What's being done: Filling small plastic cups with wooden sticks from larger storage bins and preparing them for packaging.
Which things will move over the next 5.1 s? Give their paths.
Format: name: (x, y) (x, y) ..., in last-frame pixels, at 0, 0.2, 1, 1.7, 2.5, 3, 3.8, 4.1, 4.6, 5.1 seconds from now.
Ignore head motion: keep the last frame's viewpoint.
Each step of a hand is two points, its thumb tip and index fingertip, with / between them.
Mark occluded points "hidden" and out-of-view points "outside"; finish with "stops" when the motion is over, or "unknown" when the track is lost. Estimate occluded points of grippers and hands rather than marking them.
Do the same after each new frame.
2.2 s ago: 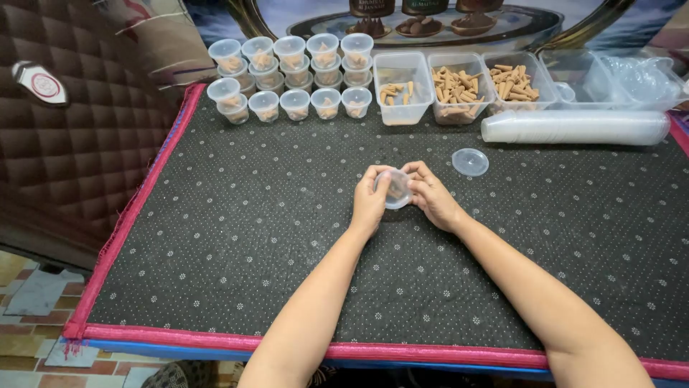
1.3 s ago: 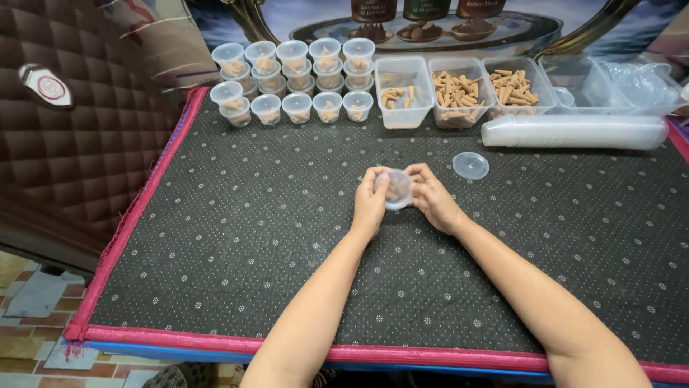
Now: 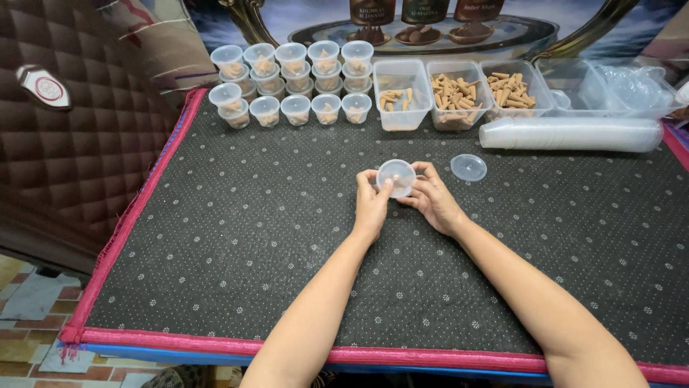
left hand: (387, 181)/(377, 174) (383, 175)/(390, 173) (392, 183)/(378, 171) (386, 177)/(388, 171) (389, 181)/(377, 171) (393, 180)/(380, 172) (387, 175)/(390, 167) (395, 187)/(383, 172) (405, 191)/(387, 175) (395, 185)/(378, 169)

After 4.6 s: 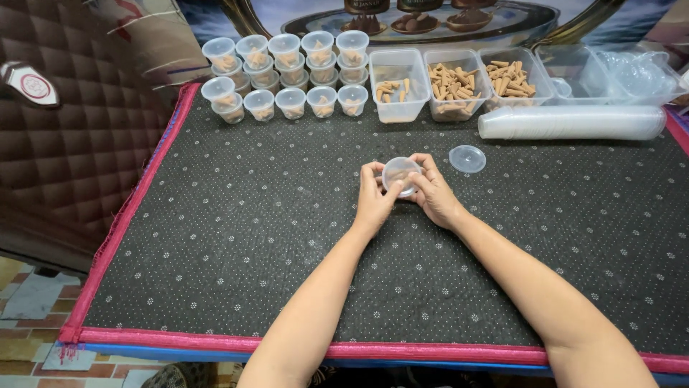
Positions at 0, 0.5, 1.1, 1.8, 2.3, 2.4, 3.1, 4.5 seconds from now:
left hand: (403, 183)/(384, 167) (393, 178)/(375, 162) (384, 173)/(384, 151) (391, 175)/(378, 162) (388, 170)/(376, 158) (389, 173)/(377, 160) (379, 169)/(383, 164) (387, 175)/(378, 163)

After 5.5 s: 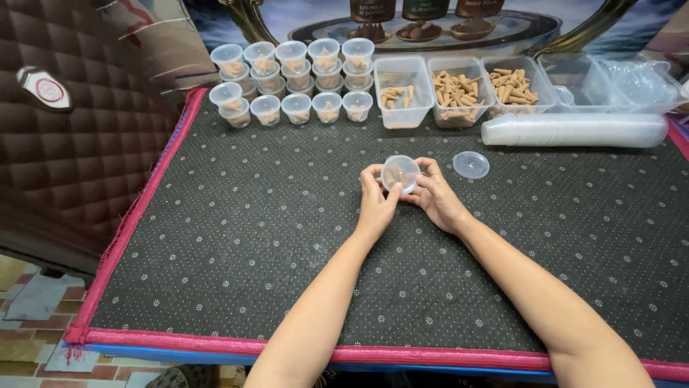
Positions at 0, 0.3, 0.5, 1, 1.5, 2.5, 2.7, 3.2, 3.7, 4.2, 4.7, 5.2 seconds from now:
lidded plastic cup of cones: (401, 175) (401, 176) (401, 174) (386, 164) (298, 120) (256, 103) stops
left hand: (399, 186)/(382, 169) (394, 183)/(387, 167) (400, 185)/(387, 163) (389, 175)/(366, 159) (290, 126)/(280, 122) (243, 122)/(240, 110) (242, 123)/(247, 112) (242, 122)/(246, 111) (243, 123)/(241, 115) (283, 130)/(286, 149) (420, 161)/(419, 149) (494, 145)/(498, 113)
right hand: (416, 173)/(412, 161) (416, 174)/(414, 162) (417, 172)/(414, 161) (403, 162)/(400, 154) (311, 122)/(313, 115) (262, 131)/(265, 99) (261, 132)/(263, 101) (262, 133)/(261, 102) (263, 133)/(262, 102) (296, 142)/(297, 151) (521, 123)/(510, 112) (509, 127)/(501, 117)

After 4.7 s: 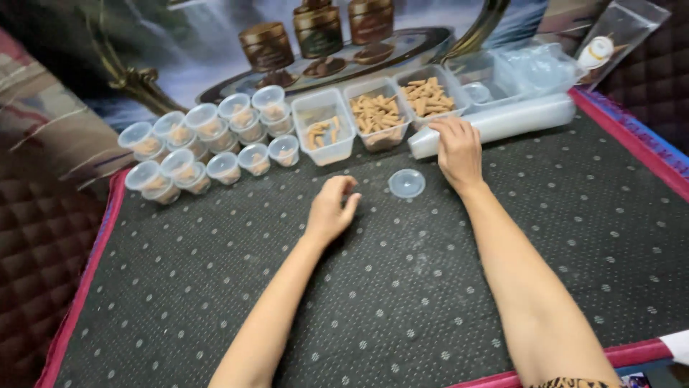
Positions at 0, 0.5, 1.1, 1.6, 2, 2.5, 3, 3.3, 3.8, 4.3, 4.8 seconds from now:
small clear plastic cup: hidden (427, 145) (367, 168) (317, 180) (320, 179) (316, 177) (314, 182) (313, 182) (318, 178) stops
small tan cone stick: hidden hidden hidden hidden hidden (307, 136) (310, 153) (311, 163) (314, 180) stops
left hand: (358, 196)/(354, 184) (430, 158)/(424, 126) (379, 178)/(362, 150) (330, 184)/(302, 172) stops
right hand: (444, 135)/(430, 126) (437, 138)/(428, 130) (435, 141)/(428, 132) (373, 131)/(363, 129) (335, 139)/(335, 136) (311, 137)/(307, 128) (321, 178)/(316, 182) (314, 178)/(311, 181) (319, 133)/(316, 134) (329, 145)/(325, 142) (317, 154)/(314, 153)

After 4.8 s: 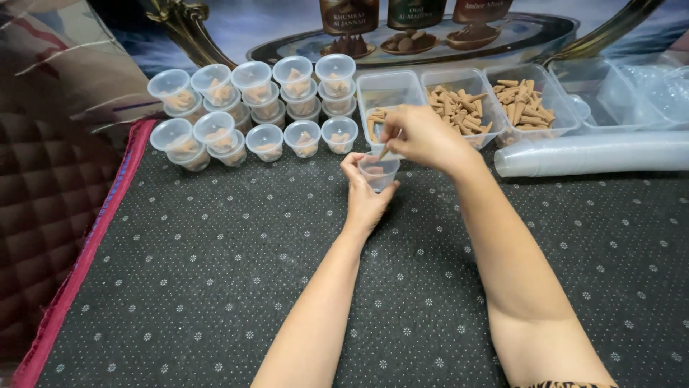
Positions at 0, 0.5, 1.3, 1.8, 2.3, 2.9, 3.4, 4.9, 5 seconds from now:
small tan cone stick: (383, 153) (381, 163) (379, 177) (377, 175) hidden hidden hidden hidden hidden
small tan cone stick: hidden hidden hidden (373, 129) (374, 158) hidden hidden hidden hidden
right hand: (389, 145)/(385, 143) (386, 179)/(385, 178) (384, 120)/(380, 121) (384, 129)/(376, 119) (384, 158)/(383, 155) (391, 115)/(385, 117) (359, 118)/(367, 141) (370, 121)/(371, 115) (371, 133)/(371, 121)

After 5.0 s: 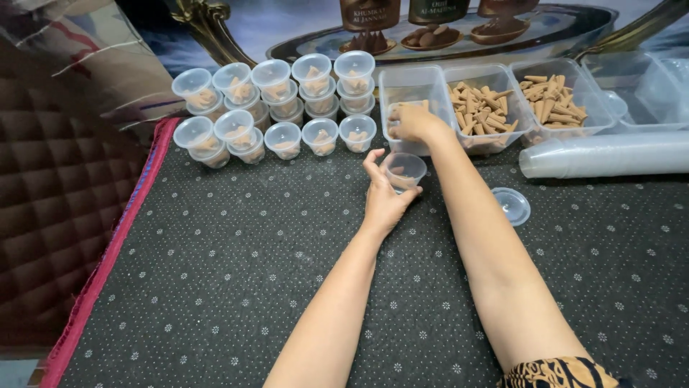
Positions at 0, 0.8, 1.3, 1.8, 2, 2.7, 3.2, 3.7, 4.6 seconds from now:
small clear plastic cup: (405, 172) (403, 177) (406, 250) (414, 276) (413, 271) (414, 273) (414, 275) (413, 272) (402, 262)
round clear plastic lid: (511, 206) (511, 206) (511, 206) (511, 206) (511, 206) (511, 206) (511, 206) (511, 206) (480, 210)
small tan cone stick: hidden (408, 129) (426, 247) (420, 278) (424, 287) (416, 273) (414, 269) hidden hidden
left hand: (420, 190)/(384, 152) (420, 194)/(387, 156) (421, 272)/(388, 232) (435, 301)/(404, 254) (433, 298)/(403, 253) (435, 298)/(404, 255) (436, 297)/(405, 254) (434, 295)/(403, 253) (420, 283)/(379, 236)
right hand: (391, 133)/(392, 120) (411, 123)/(406, 119) (443, 244)/(438, 239) (435, 279)/(431, 275) (444, 287)/(436, 283) (433, 272)/(435, 274) (433, 272)/(435, 274) (431, 271)/(430, 275) (466, 217)/(473, 186)

